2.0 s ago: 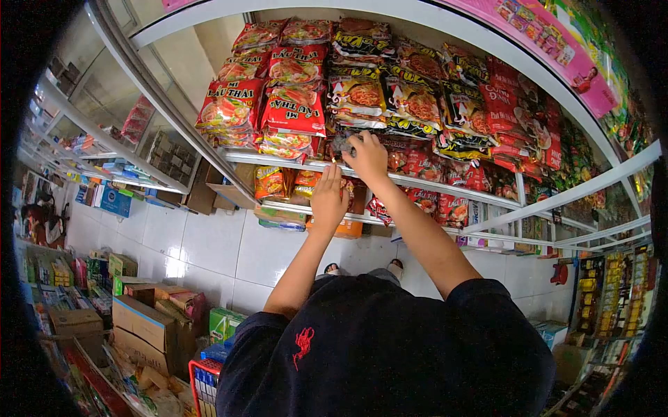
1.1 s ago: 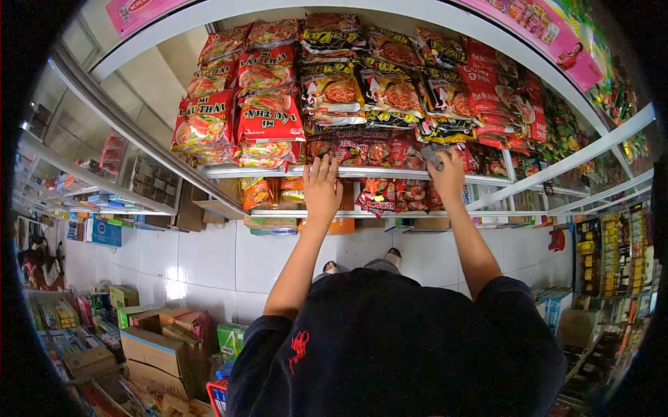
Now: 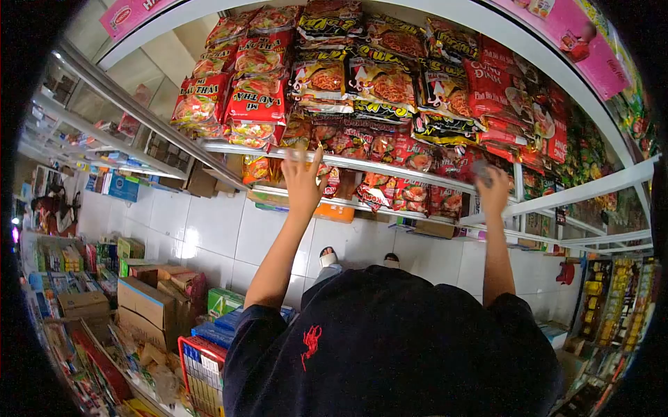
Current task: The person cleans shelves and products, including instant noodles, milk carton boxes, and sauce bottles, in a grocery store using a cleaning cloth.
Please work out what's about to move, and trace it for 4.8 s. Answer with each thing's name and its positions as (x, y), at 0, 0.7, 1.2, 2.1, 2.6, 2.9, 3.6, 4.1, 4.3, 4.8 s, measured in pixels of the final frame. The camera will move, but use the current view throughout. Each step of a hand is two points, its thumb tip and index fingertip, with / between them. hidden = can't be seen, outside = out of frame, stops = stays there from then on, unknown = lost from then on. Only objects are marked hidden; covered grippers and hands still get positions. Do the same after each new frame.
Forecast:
dark patterned cleaning cloth: (482, 172) (495, 171) (483, 169) (356, 144) (330, 136) (424, 161) (455, 176) (360, 143) (466, 178) (509, 179)
left hand: (322, 178)/(320, 148) (319, 182)/(320, 150) (324, 187)/(317, 153) (367, 151)/(354, 142) (338, 141)/(326, 128) (428, 169)/(421, 155) (458, 184)/(452, 170) (366, 146)/(358, 135) (471, 180)/(460, 169) (398, 175)/(392, 146)

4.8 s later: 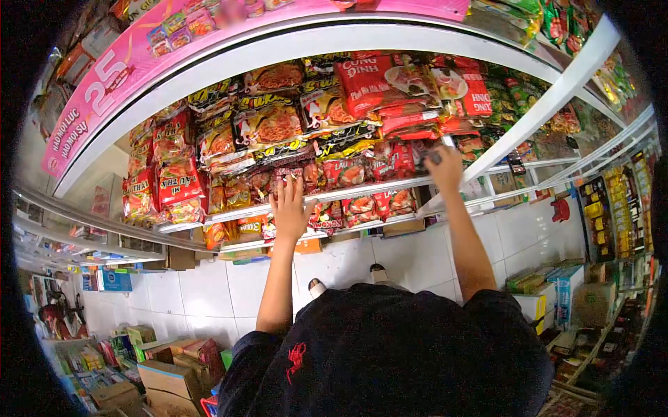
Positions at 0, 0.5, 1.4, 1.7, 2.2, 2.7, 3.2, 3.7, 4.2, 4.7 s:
dark patterned cleaning cloth: (433, 157) (426, 151) (371, 172) (426, 153) (432, 194) (436, 190) (347, 225) (273, 210) (205, 227) (211, 226)
right hand: (427, 159)/(436, 152) (419, 155)/(427, 146) (371, 174)/(384, 162) (416, 158)/(428, 152) (443, 190)/(428, 181) (445, 185)/(433, 175) (351, 212)/(340, 215) (371, 182)/(374, 168) stops

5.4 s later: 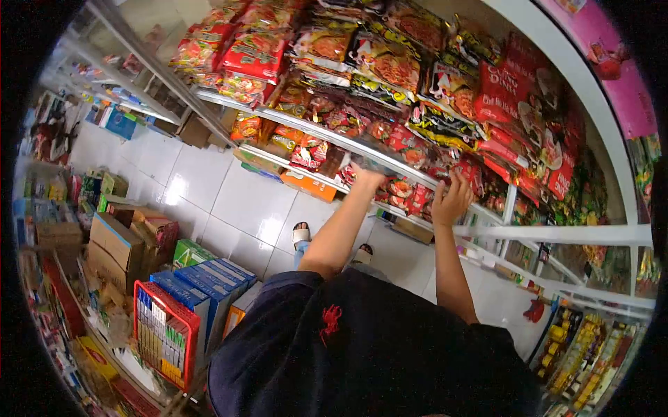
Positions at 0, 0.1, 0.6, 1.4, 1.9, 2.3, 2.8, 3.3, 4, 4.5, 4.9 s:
dark patterned cleaning cloth: (373, 161) (374, 166) (266, 236) (102, 164) (89, 39) hidden hidden hidden hidden hidden hidden
left hand: (352, 145)/(366, 141) (358, 151)/(375, 146) (245, 226)/(261, 217) (53, 207)/(57, 182) (43, 108)/(55, 100) unknown
right hand: (443, 183)/(454, 173) (443, 182)/(452, 173) (303, 246)/(291, 219) (106, 165)/(96, 158) (88, 41)/(90, 31) unknown

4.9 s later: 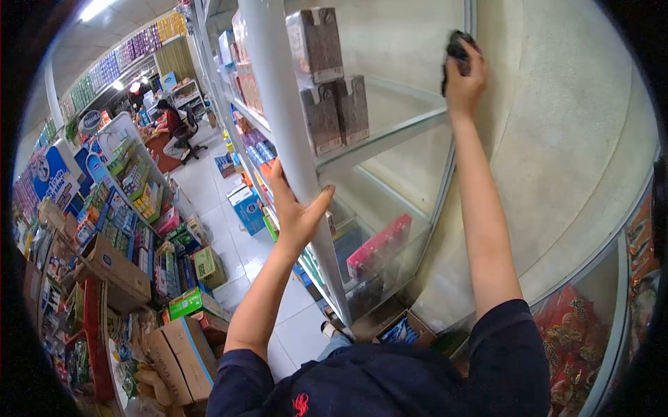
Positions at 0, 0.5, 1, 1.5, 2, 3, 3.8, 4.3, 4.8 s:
dark patterned cleaning cloth: (458, 57) (338, 168) (446, 157) (380, 208) (428, 200) (406, 243) (338, 274) (384, 280) (610, 193)
left hand: (327, 188)/(287, 152) (303, 185)/(283, 153) (310, 179)/(288, 155) (313, 179)/(286, 155) (312, 178)/(286, 154) (328, 257)/(326, 246) (325, 289)/(314, 257) (391, 313)/(395, 273) (616, 194)/(604, 168)
right hand: (447, 58)/(459, 40) (335, 184)/(331, 176) (438, 158)/(454, 147) (381, 223)/(380, 217) (421, 212)/(430, 200) (403, 254)/(413, 240) (333, 284)/(345, 270) (280, 348)/(277, 319) outside

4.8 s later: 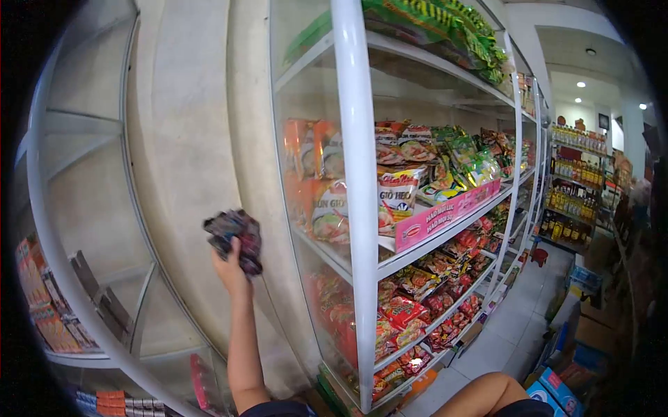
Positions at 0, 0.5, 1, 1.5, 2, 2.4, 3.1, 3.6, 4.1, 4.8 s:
dark patterned cleaning cloth: (236, 238) (325, 53) (289, 73) (271, 111) (320, 142) (285, 159) (340, 271) (288, 245) (350, 328) (290, 252)
left hand: (235, 237)/(227, 231) (334, 67)/(332, 40) (299, 73)/(282, 59) (274, 107)/(269, 107) (337, 142)/(318, 130) (297, 160)/(288, 151) (358, 288)/(339, 265) (291, 244)/(285, 241) (361, 335)/(348, 322) (295, 251)/(287, 246)
right hand: outside (343, 317)/(358, 277) (331, 303)/(338, 282) (332, 297)/(334, 279) (335, 297)/(336, 282) (336, 296)/(337, 283) (320, 313)/(356, 279) (321, 307)/(341, 284) (320, 309)/(340, 285) (317, 300)/(339, 279)

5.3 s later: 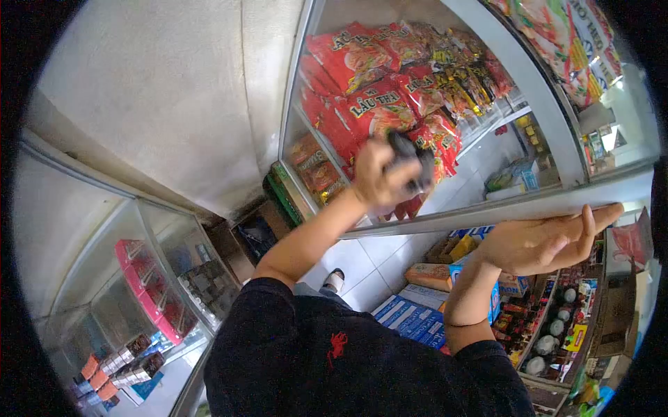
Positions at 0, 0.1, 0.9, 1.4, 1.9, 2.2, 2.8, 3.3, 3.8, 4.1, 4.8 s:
dark patterned cleaning cloth: (409, 164) (377, 118) (404, 249) (409, 286) (471, 305) (495, 299) (490, 305) (492, 292) (482, 267) (487, 306) (475, 276)
left hand: (419, 187)/(419, 168) (387, 138)/(378, 116) (360, 265)/(367, 252) (417, 286)/(416, 274) (479, 299)/(476, 297) (500, 286)/(494, 297) (489, 257)/(488, 252) (481, 254)/(475, 256) stops
right hand: (567, 239)/(590, 202) (568, 240)/(591, 203) (425, 305)/(430, 294) (425, 351)/(424, 346) (479, 324)/(486, 316) (493, 295)/(498, 298) (490, 304)/(492, 309) (490, 294)/(492, 291) (480, 266)/(483, 268) (486, 306)/(487, 306) (471, 277)/(477, 275)

